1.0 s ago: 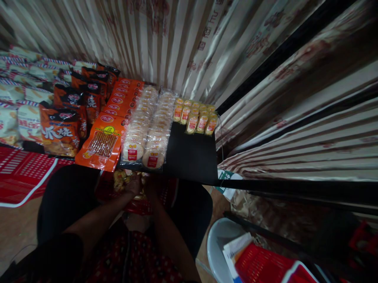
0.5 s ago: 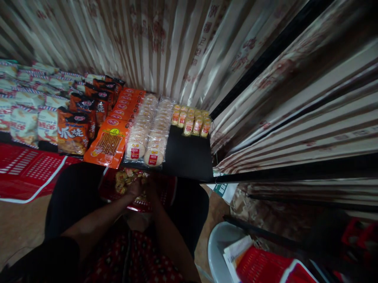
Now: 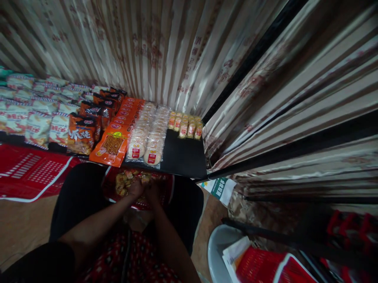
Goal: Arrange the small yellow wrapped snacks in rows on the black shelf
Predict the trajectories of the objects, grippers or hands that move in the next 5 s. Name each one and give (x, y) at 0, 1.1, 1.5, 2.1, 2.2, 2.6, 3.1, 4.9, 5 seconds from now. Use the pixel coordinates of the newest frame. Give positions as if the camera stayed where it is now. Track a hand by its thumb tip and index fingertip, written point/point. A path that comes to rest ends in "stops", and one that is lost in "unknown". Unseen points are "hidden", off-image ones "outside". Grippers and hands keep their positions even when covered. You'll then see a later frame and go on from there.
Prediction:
small yellow wrapped snack: (145, 180) (155, 183) (158, 186) (164, 187) (165, 187) (170, 184) (173, 176) (177, 150) (177, 147)
left hand: (146, 181)/(142, 183) (148, 185)/(150, 184) (153, 186)/(154, 187) (159, 185)/(159, 187) (160, 185)/(160, 187) (165, 183)/(166, 184) (167, 176)/(170, 176) (179, 156)/(180, 151) (179, 154)/(180, 149)
right hand: (148, 184)/(146, 179) (155, 190)/(156, 181) (160, 191)/(161, 183) (167, 192)/(168, 183) (168, 192)/(169, 183) (172, 190)/(175, 179) (176, 182)/(178, 173) (178, 157)/(178, 150) (178, 155)/(178, 149)

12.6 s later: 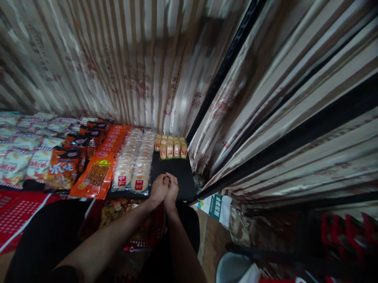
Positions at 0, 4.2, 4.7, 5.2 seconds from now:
small yellow wrapped snack: hidden (135, 211) (139, 215) (143, 216)
left hand: (166, 179)/(169, 178) (129, 215)/(132, 207) (133, 220)/(136, 210) (139, 221)/(141, 212)

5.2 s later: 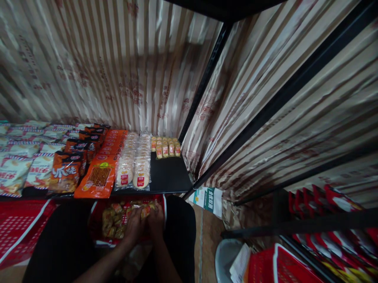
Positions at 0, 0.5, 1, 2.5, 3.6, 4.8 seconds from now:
small yellow wrapped snack: (146, 211) (150, 207) (154, 201) (163, 186) (167, 178) (161, 164)
left hand: (143, 216)/(143, 208) (148, 213)/(148, 207) (154, 207)/(153, 201) (157, 190)/(159, 184) (160, 178)/(162, 173) (163, 168)/(159, 160)
right hand: (154, 208)/(154, 203) (157, 206)/(158, 199) (161, 199)/(163, 192) (167, 185)/(170, 175) (169, 181)/(170, 178) (164, 168)/(163, 165)

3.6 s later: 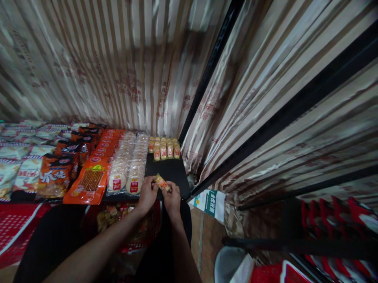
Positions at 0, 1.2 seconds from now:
small yellow wrapped snack: (162, 184) (157, 168)
left hand: (155, 184)/(157, 178) (158, 172)/(155, 164)
right hand: (164, 188)/(166, 183) (160, 173)/(159, 169)

